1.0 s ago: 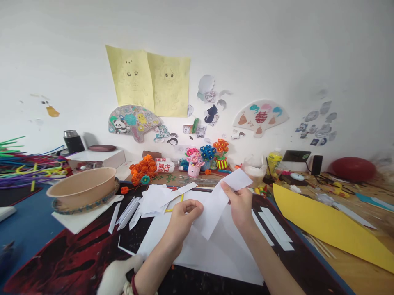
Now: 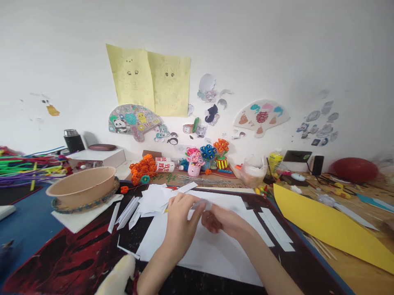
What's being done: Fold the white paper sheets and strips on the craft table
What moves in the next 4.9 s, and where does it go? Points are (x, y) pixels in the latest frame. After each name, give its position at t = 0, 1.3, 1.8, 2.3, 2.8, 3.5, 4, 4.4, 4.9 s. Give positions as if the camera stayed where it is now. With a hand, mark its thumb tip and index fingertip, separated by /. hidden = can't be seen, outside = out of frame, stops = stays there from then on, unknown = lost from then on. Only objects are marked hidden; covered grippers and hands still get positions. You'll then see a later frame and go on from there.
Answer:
long folded white paper strip: (202, 205) (201, 209) (202, 209) (210, 199) (205, 186) (198, 187) (205, 194) (203, 202) (204, 207)
left hand: (202, 204)/(203, 211) (196, 198)/(195, 203) (197, 198)/(196, 203) (198, 201)/(197, 205) (186, 192)/(182, 194) (171, 187)/(169, 196) (174, 189)/(175, 185) (197, 199)/(196, 200) (198, 198)/(199, 203)
right hand: (203, 203)/(204, 212) (198, 200)/(200, 205) (200, 198)/(202, 205) (212, 188)/(215, 197) (226, 180)/(230, 187) (222, 185)/(224, 184) (216, 187)/(220, 197) (206, 194)/(209, 203) (201, 198)/(203, 199)

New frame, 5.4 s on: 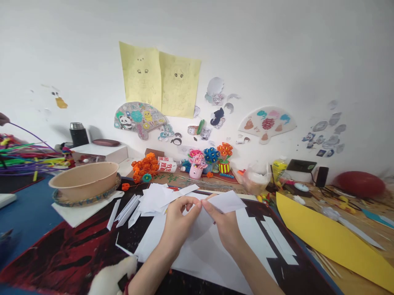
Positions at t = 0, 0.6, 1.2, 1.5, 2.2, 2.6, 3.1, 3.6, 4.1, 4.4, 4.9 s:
long folded white paper strip: (208, 215) (209, 211) (208, 213) (209, 213) (223, 210) (231, 208) (247, 201) (239, 204) (224, 222) (218, 231) (202, 213)
left hand: (202, 202)/(201, 207) (203, 203)/(201, 208) (203, 201)/(203, 206) (203, 203)/(203, 209) (207, 209)/(207, 214) (213, 214)/(210, 222) (211, 210)/(209, 220) (219, 225)/(215, 233) (215, 211)/(211, 208) (204, 202)/(201, 209) (176, 185)/(175, 191)
right hand: (204, 200)/(207, 205) (209, 197)/(212, 202) (205, 201)/(208, 206) (207, 200)/(209, 207) (220, 191)/(219, 194) (229, 187)/(228, 189) (246, 182)/(248, 183) (244, 181)/(241, 185) (212, 200)/(210, 211) (204, 227)/(204, 235) (215, 228)/(232, 228)

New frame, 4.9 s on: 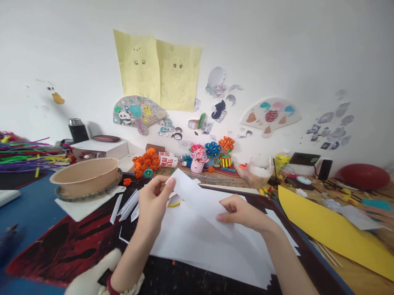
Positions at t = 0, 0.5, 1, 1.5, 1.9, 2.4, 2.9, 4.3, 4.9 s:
long folded white paper strip: (203, 206) (204, 209) (205, 213) (199, 218) (206, 218) (208, 212) (207, 235) (213, 241) (213, 246)
left hand: (177, 180)/(175, 185) (183, 200)/(181, 184) (181, 212)/(183, 208) (191, 217)/(192, 211) (202, 222)/(205, 211) (211, 217)/(200, 219) (218, 211)/(215, 199) (209, 200)/(203, 202) (212, 205)/(209, 217)
right hand: (217, 221)/(234, 221) (219, 220)/(231, 220) (211, 215)/(224, 218) (208, 223)/(208, 220) (214, 210)/(208, 208) (235, 184)/(218, 195) (216, 202)/(212, 176) (207, 216)/(204, 210) (210, 207)/(213, 215)

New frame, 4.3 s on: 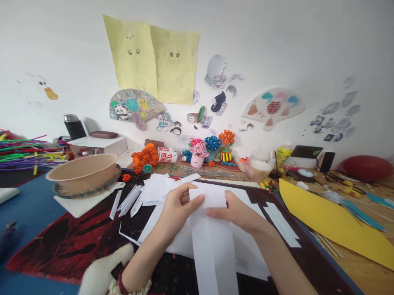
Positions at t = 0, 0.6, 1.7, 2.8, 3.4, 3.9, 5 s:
long folded white paper strip: (212, 236) (212, 241) (214, 245) (213, 238) (223, 237) (219, 245) (221, 253)
left hand: (208, 195)/(202, 197) (211, 200)/(209, 212) (210, 200)/(210, 214) (202, 192)/(204, 201) (203, 191)/(196, 206) (196, 197)/(193, 207) (197, 201)/(195, 210)
right hand: (206, 211)/(203, 205) (209, 202)/(212, 210) (210, 202)/(213, 211) (210, 195)/(211, 198) (209, 190)/(218, 199) (209, 196)/(219, 204) (207, 198)/(209, 195)

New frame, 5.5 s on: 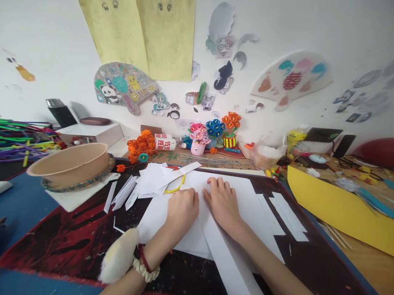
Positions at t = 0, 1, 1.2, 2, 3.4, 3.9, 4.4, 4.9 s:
long folded white paper strip: (222, 242) (211, 234) (211, 230) (209, 233) (206, 231) (202, 229) stops
left hand: (194, 193)/(193, 204) (197, 202)/(191, 215) (196, 202)/(191, 214) (194, 201)/(190, 213) (194, 201)/(187, 213) stops
right hand: (207, 190)/(209, 186) (211, 197)/(207, 195) (213, 197)/(207, 196) (219, 218)/(201, 203) (214, 209)/(206, 195) (209, 213)/(203, 198) stops

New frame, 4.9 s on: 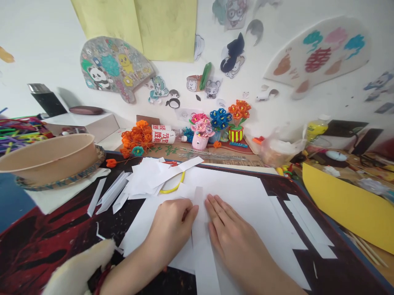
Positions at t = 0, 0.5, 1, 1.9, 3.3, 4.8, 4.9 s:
long folded white paper strip: (204, 242) (203, 237) (202, 237) (201, 231) (196, 216) (205, 272) (205, 273)
left hand: (194, 206)/(184, 223) (194, 206)/(183, 222) (193, 208)/(182, 224) (192, 211)/(179, 225) (191, 197)/(180, 216) (209, 221)/(207, 229) (211, 222)/(209, 231)
right hand: (211, 221)/(204, 201) (210, 226)/(201, 204) (212, 225)/(202, 205) (208, 236)/(201, 219) (219, 219)/(220, 190) (208, 225)/(213, 233) (210, 224)/(215, 236)

